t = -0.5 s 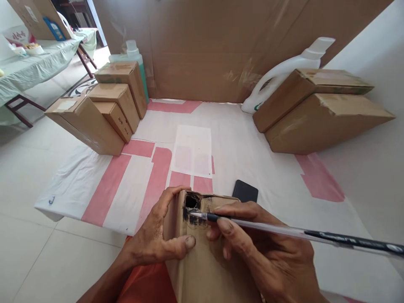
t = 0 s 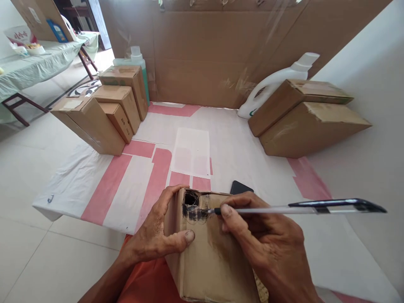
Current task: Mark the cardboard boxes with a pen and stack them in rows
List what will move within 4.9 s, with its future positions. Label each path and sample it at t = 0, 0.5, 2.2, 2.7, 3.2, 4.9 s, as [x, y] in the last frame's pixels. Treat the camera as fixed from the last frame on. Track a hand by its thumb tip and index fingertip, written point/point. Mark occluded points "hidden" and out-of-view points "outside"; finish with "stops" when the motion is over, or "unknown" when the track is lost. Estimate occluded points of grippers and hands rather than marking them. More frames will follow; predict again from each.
cardboard box with black marks and a corner hole: [211, 249] [204, 248] hidden [170, 231] [194, 246] [196, 216]
clear pen with black cap: [297, 209] [211, 174] [219, 172] [219, 172] hidden hidden
black smartphone: [242, 189] [242, 189] [211, 249] [212, 257] [272, 275] [257, 223]
left hand: [196, 236]/[189, 188] [181, 229]/[176, 189] unknown
right hand: [220, 205]/[220, 216] [211, 187]/[214, 189] [237, 221]/[188, 234] [238, 223]/[186, 251] [310, 241]/[230, 245] [206, 248]/[200, 227]

